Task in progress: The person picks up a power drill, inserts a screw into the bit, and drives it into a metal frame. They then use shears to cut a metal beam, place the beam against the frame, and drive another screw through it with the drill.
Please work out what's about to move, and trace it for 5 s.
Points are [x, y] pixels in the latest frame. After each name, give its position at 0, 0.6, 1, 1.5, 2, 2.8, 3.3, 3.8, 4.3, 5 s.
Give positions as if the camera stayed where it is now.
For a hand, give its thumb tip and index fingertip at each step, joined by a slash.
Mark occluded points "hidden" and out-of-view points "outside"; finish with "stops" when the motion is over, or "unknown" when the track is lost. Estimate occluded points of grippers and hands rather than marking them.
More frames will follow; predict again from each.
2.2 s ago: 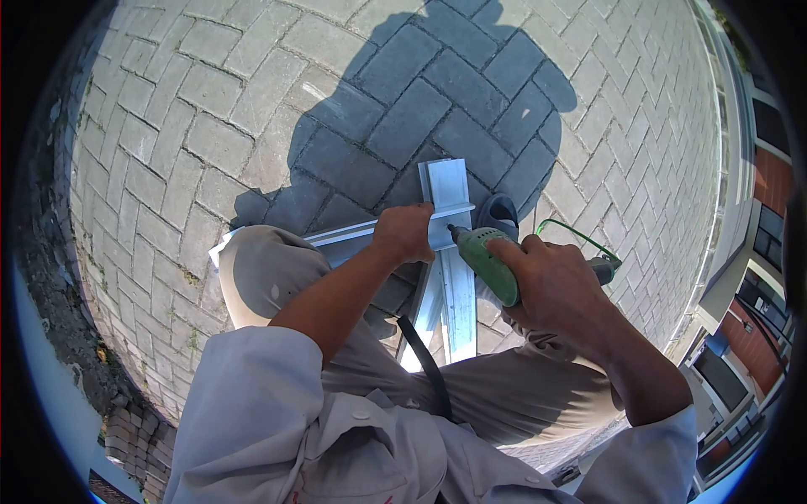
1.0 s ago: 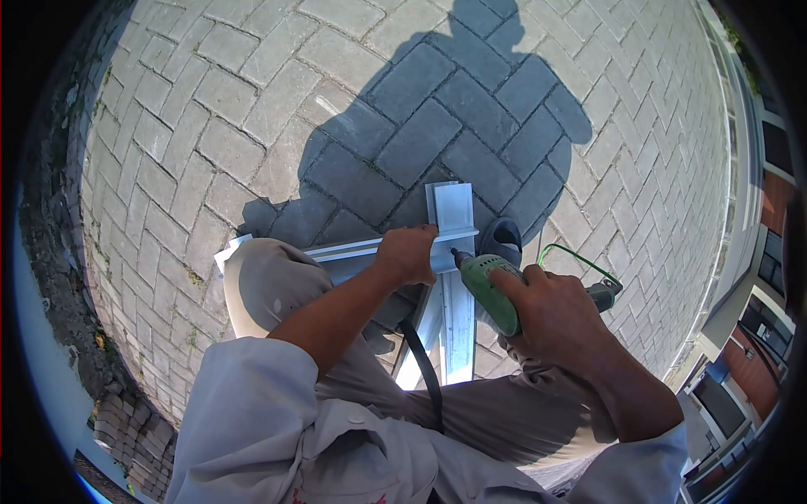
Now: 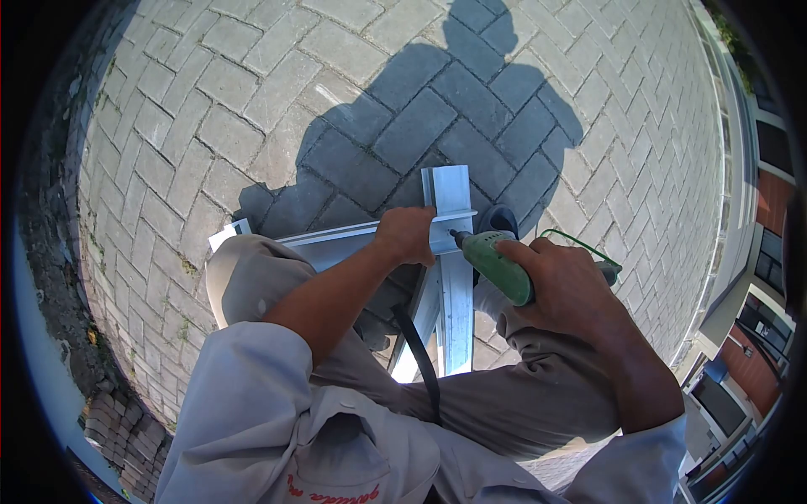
green power drill: [497, 262] [498, 261] [496, 261] [495, 259] [494, 257] [491, 248] [485, 244] stops
right hand: [517, 303]/[506, 248] [516, 305]/[507, 248] [515, 302]/[506, 246] [515, 299]/[505, 245] [513, 302]/[506, 246] [510, 287]/[503, 234] [503, 277]/[496, 232] [508, 279]/[497, 229] [515, 282]/[501, 228] [510, 277]/[495, 224]

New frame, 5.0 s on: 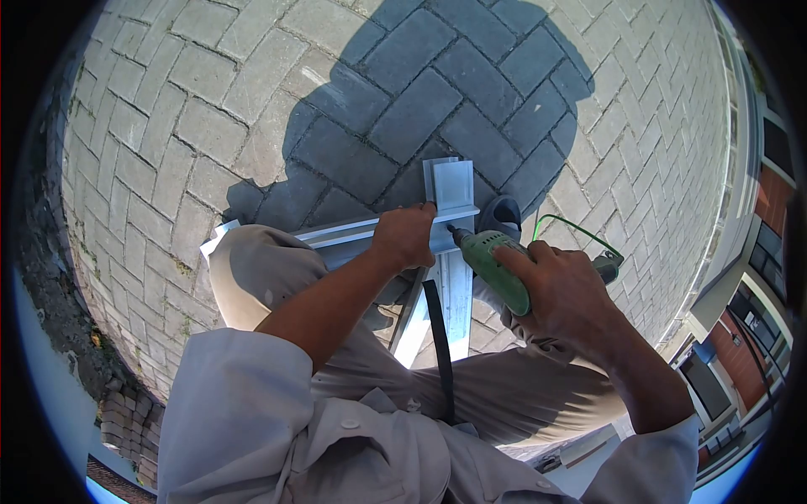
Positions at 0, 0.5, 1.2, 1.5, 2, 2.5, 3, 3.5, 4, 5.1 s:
green power drill: [496, 265] [499, 271] [610, 324] [608, 326] [612, 322] [620, 307] [614, 296] [588, 285] [568, 274] [589, 270]
short metal crossbeam: [345, 242] [347, 243] [356, 242] [354, 242] [344, 247] [347, 249] [347, 251] [334, 257] stops
left hand: [426, 261]/[424, 220] [425, 262]/[425, 222] [426, 263]/[427, 223] [426, 263]/[426, 220] [424, 265]/[425, 223] [425, 268]/[427, 224] [424, 268]/[425, 220] [379, 273]/[383, 233] [379, 267]/[383, 233] [278, 292]/[256, 237]
right hand: [516, 304]/[506, 252] [523, 313]/[507, 263] [616, 363]/[639, 314] [613, 365]/[637, 316] [615, 361]/[642, 312] [624, 348]/[651, 299] [621, 340]/[643, 282] [612, 340]/[620, 262] [603, 333]/[601, 251] [610, 323]/[618, 254]

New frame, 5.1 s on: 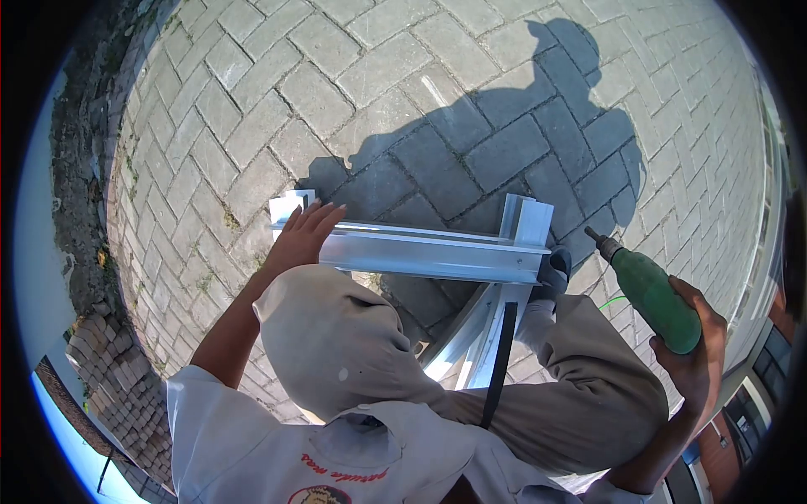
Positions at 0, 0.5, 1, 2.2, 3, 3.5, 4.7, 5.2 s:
green power drill: [652, 295] [650, 303] [646, 295] [637, 287] [637, 289] [635, 287] [476, 309] [530, 355]
short metal crossbeam: [414, 252] [402, 252] [390, 254] [380, 314] stops
left hand: [341, 269]/[342, 207] [303, 264]/[286, 213] [295, 263]/[265, 211] [324, 277]/[289, 268] [302, 284]/[263, 261] [281, 492]/[301, 481] [294, 485]/[294, 479] [278, 485]/[276, 478]
right hand: [662, 343]/[676, 281] [660, 351]/[673, 287] [656, 346]/[668, 281] [649, 336]/[662, 271] [651, 340]/[663, 277] [652, 346]/[659, 271] [523, 412]/[549, 275] [550, 430]/[607, 337]

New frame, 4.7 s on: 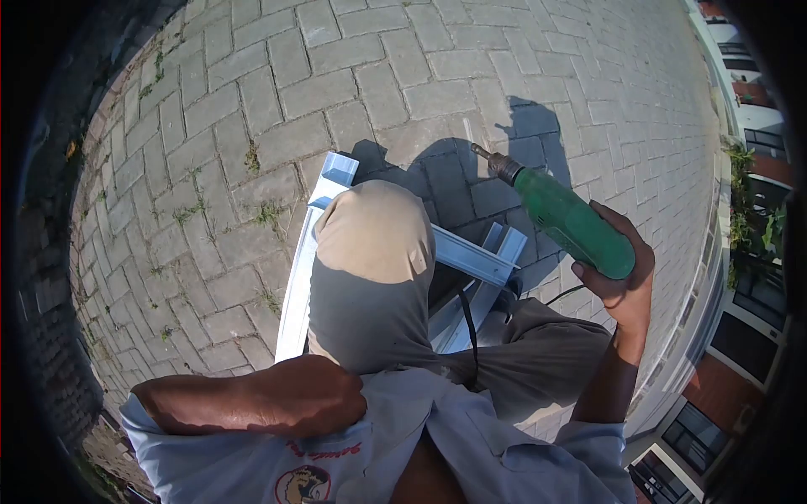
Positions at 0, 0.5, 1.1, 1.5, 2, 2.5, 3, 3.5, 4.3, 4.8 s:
green power drill: [567, 219] [582, 245] [567, 243] [553, 242] [525, 270] [513, 261] [510, 217] [480, 182] [463, 195] [426, 192]
small screw with blue washer: hidden hidden hidden hidden [330, 189] [337, 192] [356, 130] [378, 133] [363, 155] [336, 186]
left hand: [337, 416]/[334, 411] [333, 409]/[325, 403] [337, 419]/[334, 411] [335, 415]/[331, 407] [309, 181]/[323, 186] [321, 181]/[332, 190] [286, 183]/[266, 154] [334, 257]/[303, 233] stops
right hand: [582, 269]/[595, 207] [587, 291]/[610, 233] [576, 295]/[595, 231] [564, 293]/[588, 225] [547, 345]/[575, 244] [534, 324]/[554, 237] [528, 288]/[562, 195] [495, 227]/[515, 166] [481, 238]/[493, 179] [453, 226]/[444, 170]

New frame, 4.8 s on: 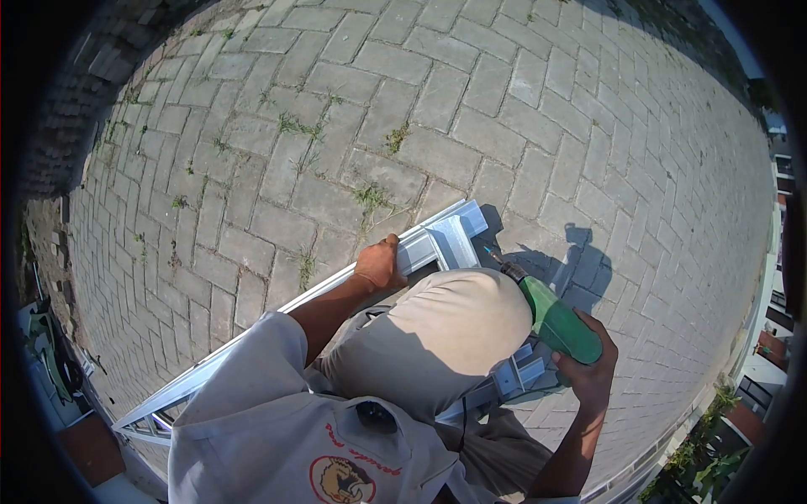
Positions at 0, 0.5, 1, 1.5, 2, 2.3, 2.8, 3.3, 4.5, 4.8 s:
green power drill: [555, 318] [522, 304] [511, 306] [562, 342] [595, 392] [607, 481] hidden hidden hidden hidden
small screw with blue washer: [489, 252] [480, 252] [487, 251] [538, 265] [601, 328] [618, 439] hidden hidden hidden hidden
left hand: [402, 281]/[390, 246] [401, 260]/[392, 245] [415, 258]/[402, 237] [425, 253]/[405, 221] [420, 243]/[391, 206] [279, 295]/[265, 274] [51, 296]/[85, 268] unknown
right hand: [556, 356]/[576, 312] [520, 341]/[540, 295] [507, 342]/[530, 299] [552, 379]/[583, 340] [581, 418]/[611, 393] [591, 503]/[620, 480] unknown

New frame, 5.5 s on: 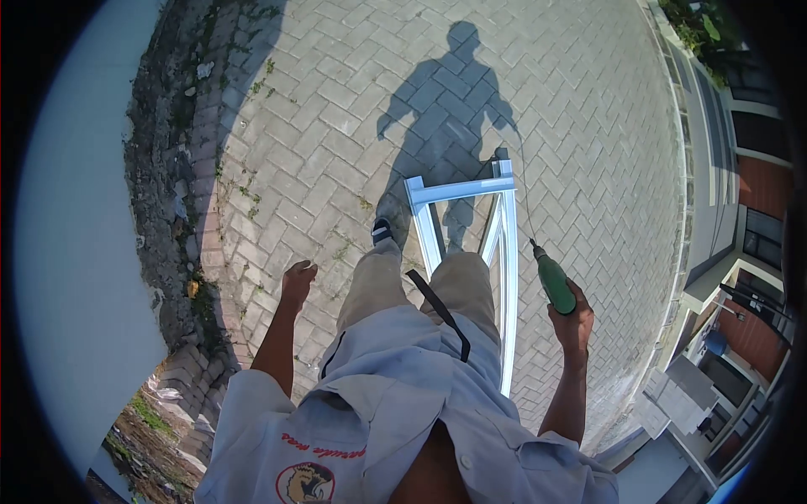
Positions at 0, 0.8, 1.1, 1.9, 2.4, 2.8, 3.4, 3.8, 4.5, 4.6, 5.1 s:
green power drill: [554, 281] [505, 232] [508, 225] [466, 203] [437, 199] stops
left hand: [316, 268]/[309, 264] [426, 303]/[395, 299] [436, 303]/[405, 303] [426, 228]/[423, 236] [425, 210]/[425, 214] [427, 214]/[406, 210] [430, 211]/[408, 205] stops
right hand: [549, 308]/[567, 281] [518, 252]/[513, 224] [523, 243]/[517, 217] [477, 217]/[471, 194] [447, 210]/[440, 190] stops

